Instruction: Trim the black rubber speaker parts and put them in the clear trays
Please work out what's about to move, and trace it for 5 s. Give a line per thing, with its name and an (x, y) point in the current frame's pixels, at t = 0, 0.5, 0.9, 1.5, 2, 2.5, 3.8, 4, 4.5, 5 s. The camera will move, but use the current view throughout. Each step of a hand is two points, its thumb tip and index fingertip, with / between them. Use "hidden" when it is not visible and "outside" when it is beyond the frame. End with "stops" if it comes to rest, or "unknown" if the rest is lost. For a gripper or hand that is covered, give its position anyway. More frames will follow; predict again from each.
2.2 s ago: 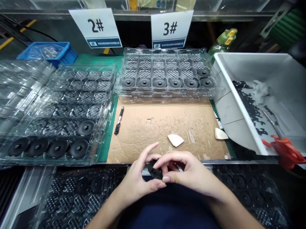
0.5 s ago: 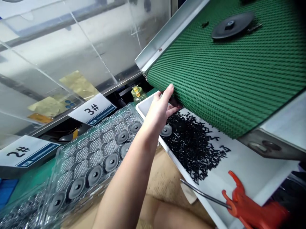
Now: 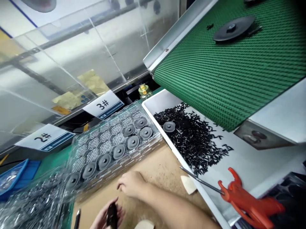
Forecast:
black rubber speaker disc: (145, 173) outside outside outside outside outside hidden hidden outside outside
white wedge-shaped sponge: (144, 225) (144, 225) (144, 225) outside (148, 224) outside outside outside (155, 219) outside
right hand: (116, 191)/(116, 184) (108, 219)/(113, 215) outside outside outside outside unknown

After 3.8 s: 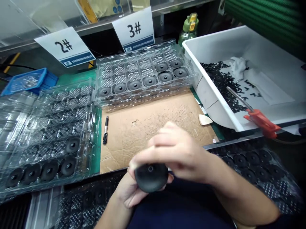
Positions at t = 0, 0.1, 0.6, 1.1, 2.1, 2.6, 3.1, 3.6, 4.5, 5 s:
black rubber speaker disc: (151, 174) (147, 175) (144, 166) (139, 162) (130, 154) (137, 158) (144, 162) (142, 157) (136, 166) (142, 168)
white wedge-shaped sponge: (134, 165) (166, 134) (166, 136) (134, 165) (133, 169) (138, 144) (137, 135) (163, 135) (151, 134) (145, 145)
left hand: (151, 165)/(161, 162) (140, 168)/(159, 155) (138, 168)/(150, 148) unknown
right hand: (152, 166)/(135, 167) (167, 137)/(157, 132) (169, 139)/(165, 132) (152, 170)/(132, 168) (135, 171)/(120, 160) (153, 159)/(136, 151) (146, 143)/(133, 136) (163, 140)/(155, 127) (161, 138)/(149, 132) (161, 153)/(147, 143)

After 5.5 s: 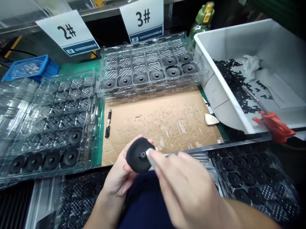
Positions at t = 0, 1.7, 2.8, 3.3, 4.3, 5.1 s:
black rubber speaker disc: (141, 155) hidden (151, 163) (162, 171) (283, 199) outside
white wedge-shaped sponge: (152, 157) (144, 134) (163, 134) stops
right hand: (157, 175)/(146, 155) (155, 144)/(141, 136) (162, 168)/(154, 158) (171, 179)/(168, 171) (292, 200)/(295, 200) (229, 147)/(224, 142)

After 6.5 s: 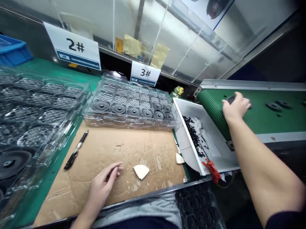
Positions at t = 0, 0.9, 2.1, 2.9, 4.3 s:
black rubber speaker disc: (235, 101) (137, 187) (129, 192) (135, 200) (132, 192)
white wedge-shaped sponge: (141, 171) (141, 171) (139, 171) (153, 189) (146, 180)
left hand: (119, 170)/(121, 164) (144, 197)/(138, 170) (140, 195)/(139, 174) (142, 198)/(142, 174) (133, 199)/(133, 173)
right hand: (223, 95)/(230, 88) (154, 179)/(150, 164) (152, 194)/(141, 175) (164, 192)/(150, 184) (159, 191)/(150, 181)

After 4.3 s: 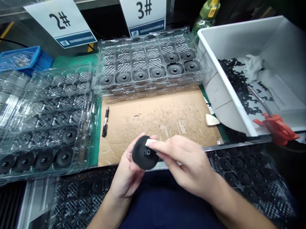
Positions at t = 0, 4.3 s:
right hand: (169, 154)/(155, 145) (160, 165)/(138, 165)

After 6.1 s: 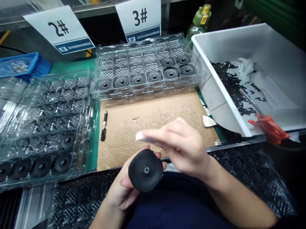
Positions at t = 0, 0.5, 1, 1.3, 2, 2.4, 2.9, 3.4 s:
black rubber speaker disc: (145, 170) (146, 164) (146, 165) (147, 166) (148, 166) (148, 166) (152, 157) (143, 152)
white wedge-shaped sponge: (145, 137) (167, 140) (163, 145) (163, 147) (163, 146) (163, 147) (149, 162) (166, 136)
left hand: (130, 180)/(149, 147) (130, 169)/(151, 144) (132, 168)/(149, 145) (136, 171)/(150, 148) (139, 172)/(152, 147) (143, 172)/(153, 145) (147, 162)/(150, 142) (139, 155)/(141, 137)
right hand: (159, 147)/(143, 139) (168, 139)/(162, 132) (164, 144)/(157, 138) (163, 146)/(156, 140) (162, 147)/(156, 141) (161, 148)/(155, 141) (170, 157)/(157, 147) (167, 140)/(159, 134)

